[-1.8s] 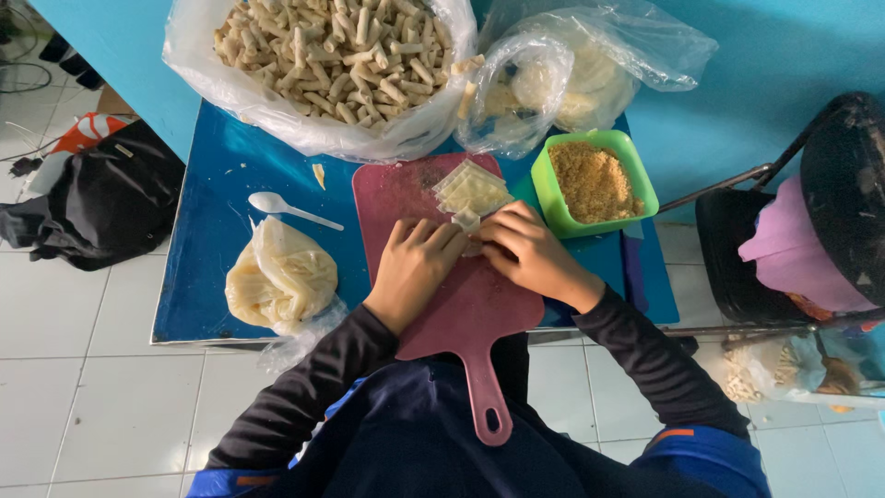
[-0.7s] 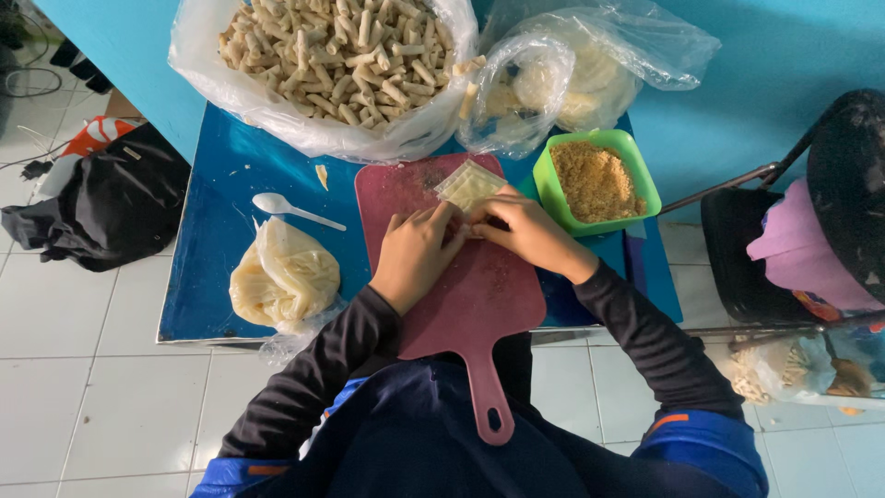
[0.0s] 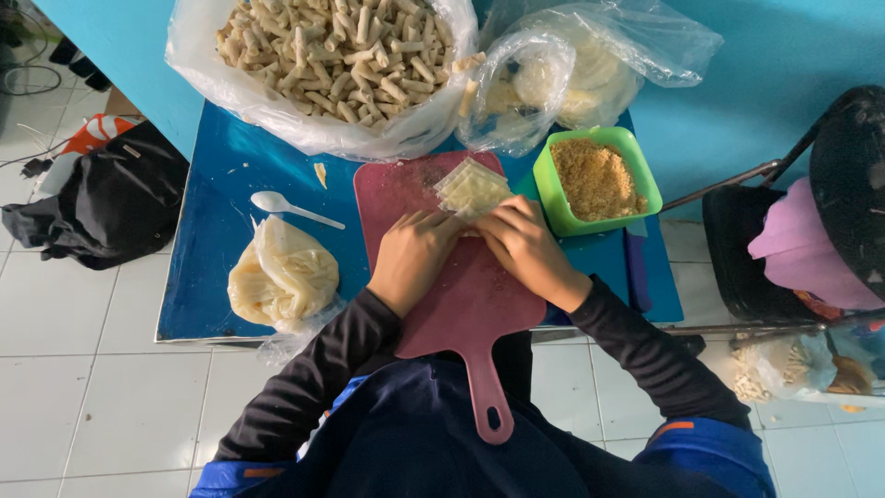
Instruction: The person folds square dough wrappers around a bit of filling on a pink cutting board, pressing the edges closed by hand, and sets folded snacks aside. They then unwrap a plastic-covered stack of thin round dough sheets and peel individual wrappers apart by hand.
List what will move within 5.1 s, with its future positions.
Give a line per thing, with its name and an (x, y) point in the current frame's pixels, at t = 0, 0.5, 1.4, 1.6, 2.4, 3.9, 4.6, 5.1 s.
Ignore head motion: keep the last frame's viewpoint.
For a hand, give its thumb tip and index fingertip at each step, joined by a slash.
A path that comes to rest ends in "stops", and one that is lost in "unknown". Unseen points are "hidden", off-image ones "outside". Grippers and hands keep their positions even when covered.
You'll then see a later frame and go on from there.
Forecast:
thin pale dough wrapper: (472, 187) (472, 187) (472, 187) (472, 187) (472, 187) (479, 191) (469, 224) (456, 250)
left hand: (457, 237)/(461, 224) (451, 240)/(460, 221) (457, 234)/(461, 222) (458, 245)/(458, 232) (454, 255)/(461, 234) (446, 208)/(455, 189) (434, 242)/(442, 222) (417, 261)/(421, 243)
right hand: (483, 235)/(479, 223) (480, 237)/(481, 221) (481, 241)/(479, 232) (476, 244)/(474, 232) (478, 251)/(477, 238) (521, 154)/(523, 126) (579, 213)/(581, 202) (585, 201)/(585, 196)

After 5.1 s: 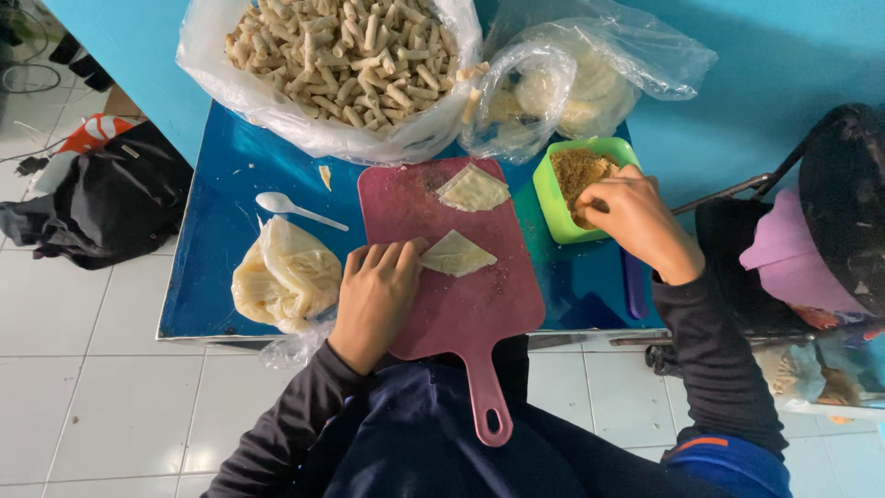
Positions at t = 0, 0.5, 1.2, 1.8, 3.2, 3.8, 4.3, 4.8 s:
left hand: (418, 265)/(422, 247) (435, 266)/(421, 259) (451, 270)/(418, 261) (442, 263)/(425, 260) (442, 264)/(431, 255) (452, 270)/(445, 248) (451, 265)/(435, 246) (456, 252)/(445, 243)
right hand: (583, 209)/(583, 204) (497, 230)/(497, 223) (461, 262)/(453, 252) (460, 250)/(457, 242) (597, 207)/(601, 206) (472, 247)/(470, 240) (472, 251)/(472, 245) (467, 258)/(466, 247)

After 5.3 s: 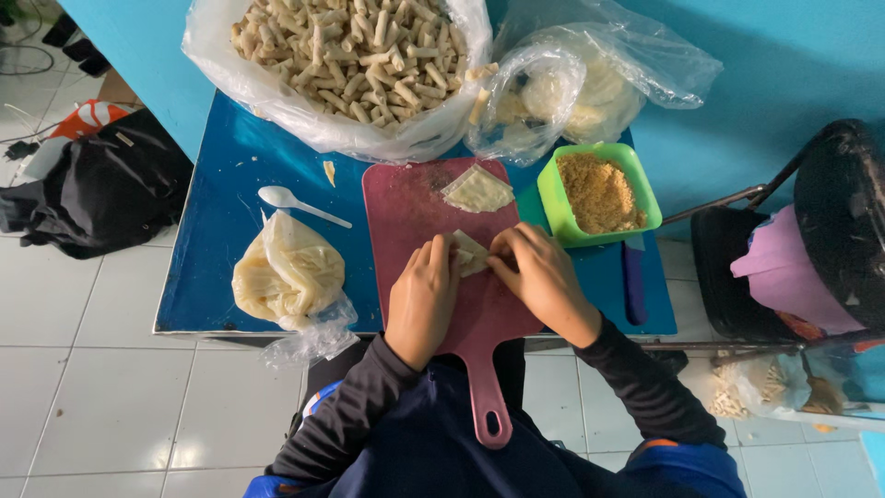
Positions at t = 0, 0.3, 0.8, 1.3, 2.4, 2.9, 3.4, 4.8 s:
thin pale dough wrapper: (469, 255) (470, 254) (472, 252) (466, 252) (460, 251) (457, 245) (456, 245) (460, 235)
left hand: (457, 258)/(449, 250) (461, 258)/(451, 251) (461, 260)/(454, 247) (465, 260)/(451, 252) (446, 269)/(450, 253) (451, 254)/(446, 245) (447, 262)/(453, 237) (444, 252)/(449, 227)
right hand: (491, 262)/(499, 250) (489, 262)/(497, 252) (489, 255)/(497, 247) (479, 265)/(476, 250) (471, 286)/(467, 262) (469, 257)/(468, 246) (466, 265)/(463, 249) (465, 245)/(464, 233)

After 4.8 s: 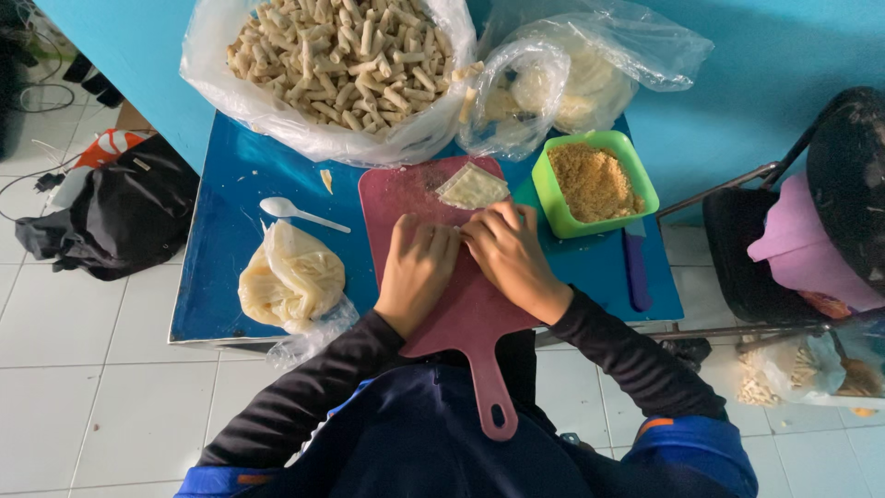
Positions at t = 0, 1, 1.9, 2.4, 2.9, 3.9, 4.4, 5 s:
thin pale dough wrapper: (460, 232) (454, 214) hidden hidden hidden hidden hidden hidden
thin pale dough wrapper: (472, 188) (470, 183) (479, 187) (473, 199) (447, 239) stops
left hand: (446, 251)/(450, 225) (445, 203)/(450, 174) (457, 195)/(438, 177) (447, 189)/(432, 175) (423, 248)/(407, 228) (442, 256)/(414, 243) (442, 257)/(411, 243) (441, 253)/(417, 234)
right hand: (466, 242)/(464, 231) (467, 226)/(455, 206) (603, 164)/(592, 157) (588, 204)/(590, 194) (583, 195)/(585, 193) (448, 247)/(439, 236) (454, 242)/(449, 233) (455, 243)/(462, 235)

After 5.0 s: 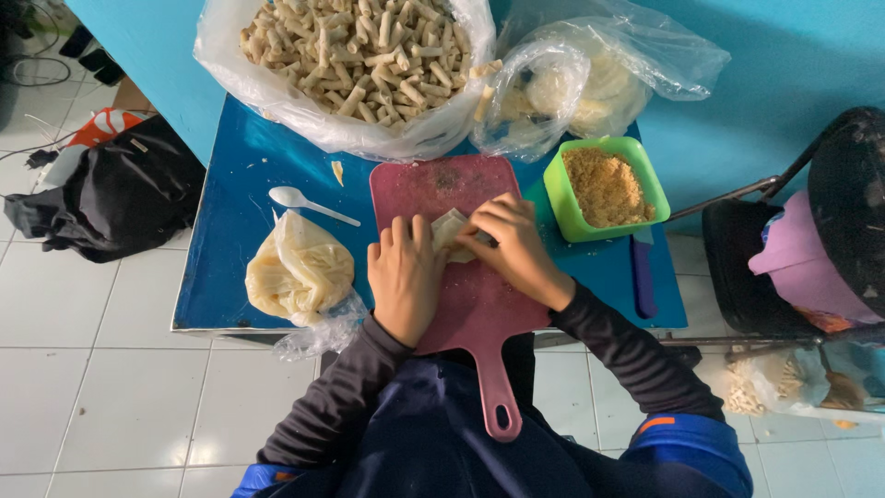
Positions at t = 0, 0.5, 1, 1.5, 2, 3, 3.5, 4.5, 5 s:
left hand: (447, 251)/(423, 230) (457, 254)/(446, 240) (448, 253)/(449, 241) (450, 247)/(442, 234) (452, 247)/(444, 239) (439, 260)/(450, 245) (451, 249)/(443, 236) (449, 246)/(443, 234) (450, 234)/(443, 222)
right hand: (461, 241)/(468, 234) (484, 247)/(490, 239) (481, 242)/(485, 228) (472, 245)/(468, 226) (474, 250)/(468, 238) (469, 267)/(468, 250) (468, 245)/(469, 236) (468, 250)/(468, 233) (470, 239)/(467, 229)

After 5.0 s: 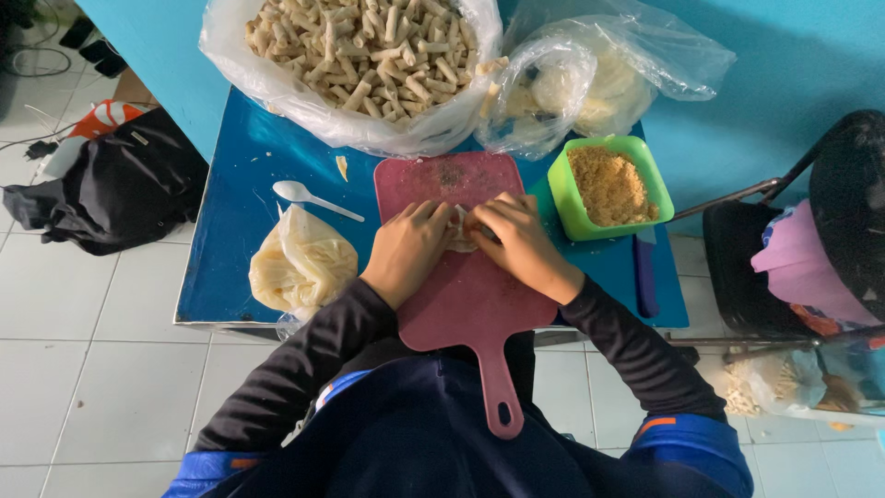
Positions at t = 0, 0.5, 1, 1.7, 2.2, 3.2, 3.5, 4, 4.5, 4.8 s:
thin pale dough wrapper: (458, 223) (458, 221) (459, 215) (460, 204) (468, 202) hidden hidden hidden hidden hidden
thin pale dough wrapper: (462, 245) (462, 245) (462, 245) (462, 245) (463, 228) (462, 230) (462, 230) (448, 230) (455, 229) (455, 231)
left hand: (453, 232)/(446, 219) (445, 244)/(448, 233) (446, 235)/(455, 208) (449, 228)/(452, 184) (448, 260)/(454, 239) (429, 250)/(437, 226) (421, 242)/(418, 234) (432, 246)/(421, 230) (448, 241)/(425, 222) (437, 238)/(417, 229)
right hand: (473, 236)/(470, 227) (473, 242)/(468, 227) (475, 226)/(468, 214) (466, 226)/(465, 203) (480, 212)/(476, 210) (596, 183)/(598, 181) (598, 185)/(601, 184) (455, 234)/(454, 224) (461, 238)/(454, 227) (464, 228)/(463, 218)

